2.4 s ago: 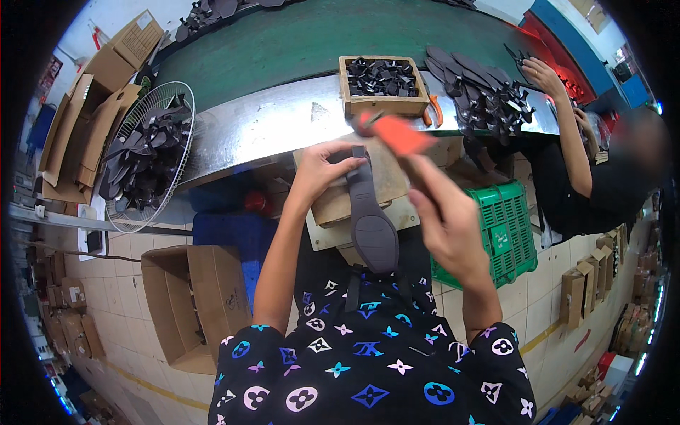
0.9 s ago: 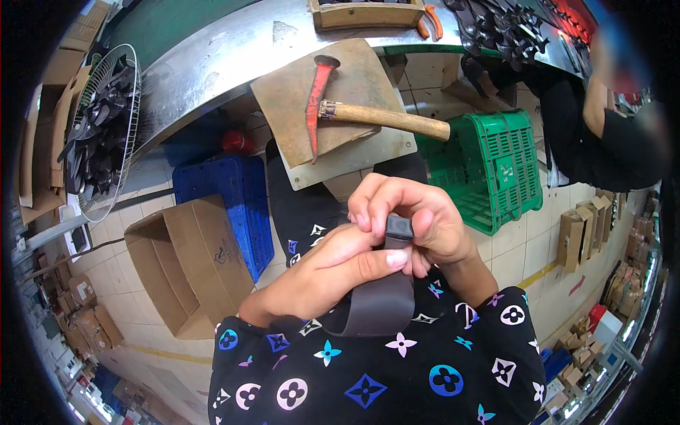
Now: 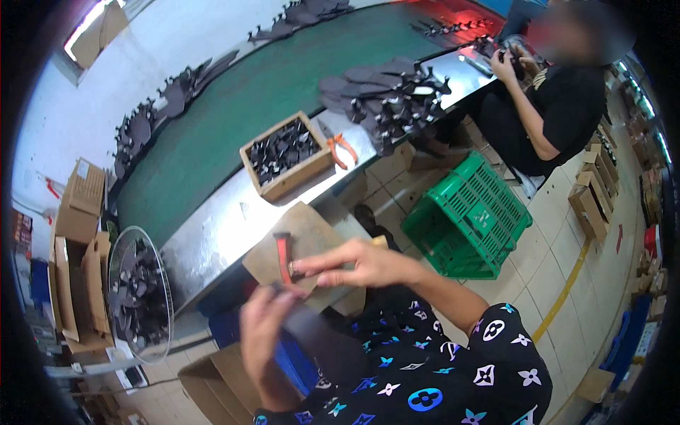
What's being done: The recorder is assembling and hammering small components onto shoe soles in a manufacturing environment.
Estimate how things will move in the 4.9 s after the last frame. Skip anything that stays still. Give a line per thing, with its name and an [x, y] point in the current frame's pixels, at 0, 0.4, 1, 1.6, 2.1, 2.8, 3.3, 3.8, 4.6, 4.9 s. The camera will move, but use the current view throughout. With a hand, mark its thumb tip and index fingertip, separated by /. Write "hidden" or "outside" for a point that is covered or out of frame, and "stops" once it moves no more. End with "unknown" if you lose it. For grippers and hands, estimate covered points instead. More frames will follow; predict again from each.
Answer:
red-headed hammer with wooden handle: [317, 262] [315, 264] [315, 264] [315, 264] [443, 273] [420, 201] [358, 210] [348, 209] [286, 233] [291, 222]
dark heeled shoe sole: [322, 342] [108, 290] [119, 335] hidden hidden hidden hidden hidden hidden hidden
dark heeled shoe sole: hidden [389, 76] [149, 233] [184, 391] [298, 297] [300, 304] [300, 304] [300, 304] [302, 298] [299, 296]
small black heel tip: hidden hidden hidden hidden hidden [256, 162] [297, 256] [315, 241] [291, 237] [284, 235]
left hand: [272, 297]/[282, 294] [120, 299]/[112, 304] [119, 315]/[108, 305] [228, 324]/[221, 308] [288, 225]/[263, 210] [264, 159]/[260, 162] [300, 270]/[286, 267] [296, 259]/[284, 249] [288, 242]/[276, 233] [287, 242]/[282, 230]
right hand: [319, 273]/[300, 257] [393, 78]/[398, 71] [300, 138]/[295, 137] [315, 274]/[296, 238] [423, 282]/[420, 286] [390, 219]/[380, 201] [310, 257]/[301, 244] [320, 249]/[317, 236] [292, 240]/[286, 231] [298, 247]/[293, 233]

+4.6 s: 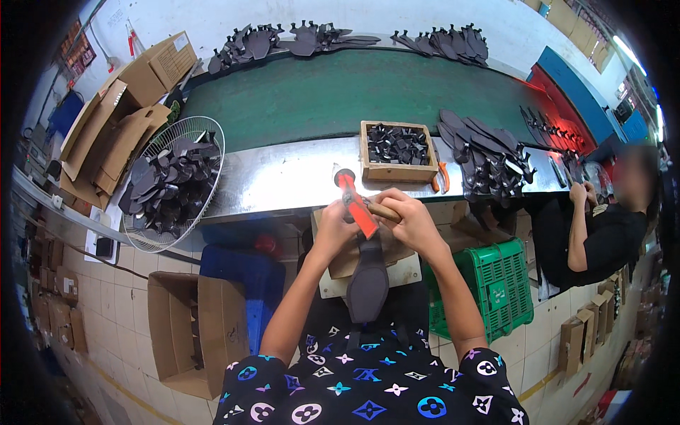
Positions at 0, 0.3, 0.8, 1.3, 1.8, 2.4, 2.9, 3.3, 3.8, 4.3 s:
red-headed hammer with wooden handle: [376, 209] [395, 203] [454, 245] [404, 239] [369, 240] [374, 247] stops
dark heeled shoe sole: [370, 268] [369, 265] [369, 267] [373, 268] [373, 337] [361, 398] [249, 242] [197, 174] hidden hidden
dark heeled shoe sole: hidden hidden hidden hidden hidden hidden hidden [489, 143] [362, 154] [388, 268]
small black heel tip: [378, 215] [369, 211] [369, 211] [373, 239] [379, 278] [404, 362] hidden hidden hidden hidden
left hand: [370, 218]/[363, 204] [369, 218]/[370, 205] [369, 225]/[364, 197] [373, 236]/[362, 197] [380, 297]/[383, 304] [386, 379]/[394, 374] [171, 224]/[175, 216] [191, 198]/[174, 193] [384, 178]/[380, 138] [375, 304]/[368, 293]
right hand: [379, 218]/[379, 208] [393, 225]/[393, 212] [432, 261]/[433, 238] [411, 261]/[413, 245] [390, 250]/[388, 230] [404, 371]/[394, 346] [424, 219]/[428, 203] [497, 150]/[501, 153] [405, 155]/[390, 142] [416, 263]/[414, 252]

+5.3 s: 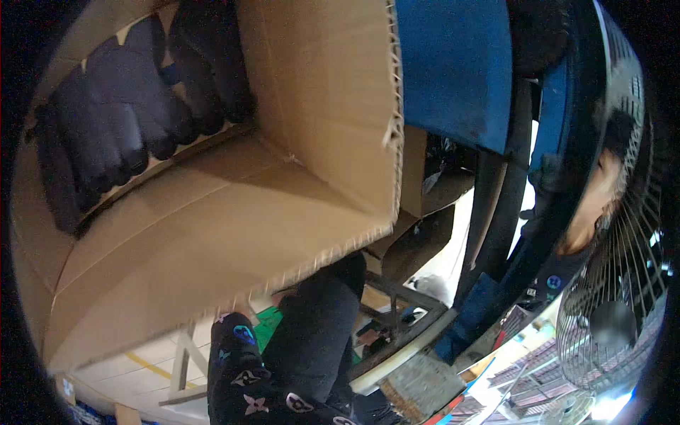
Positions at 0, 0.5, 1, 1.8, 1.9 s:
red-headed hammer with wooden handle: [422, 411] [422, 411] [422, 411] [405, 394] [394, 385]
dark heeled shoe sole: [450, 424] [462, 420] outside outside outside
small black heel tip: hidden [228, 229] hidden [478, 422] [479, 420]
left hand: [243, 277]/[246, 272] [224, 243]/[224, 240] unknown
right hand: [500, 383]/[496, 382] outside outside [401, 409]/[412, 398] [388, 408]/[393, 390]

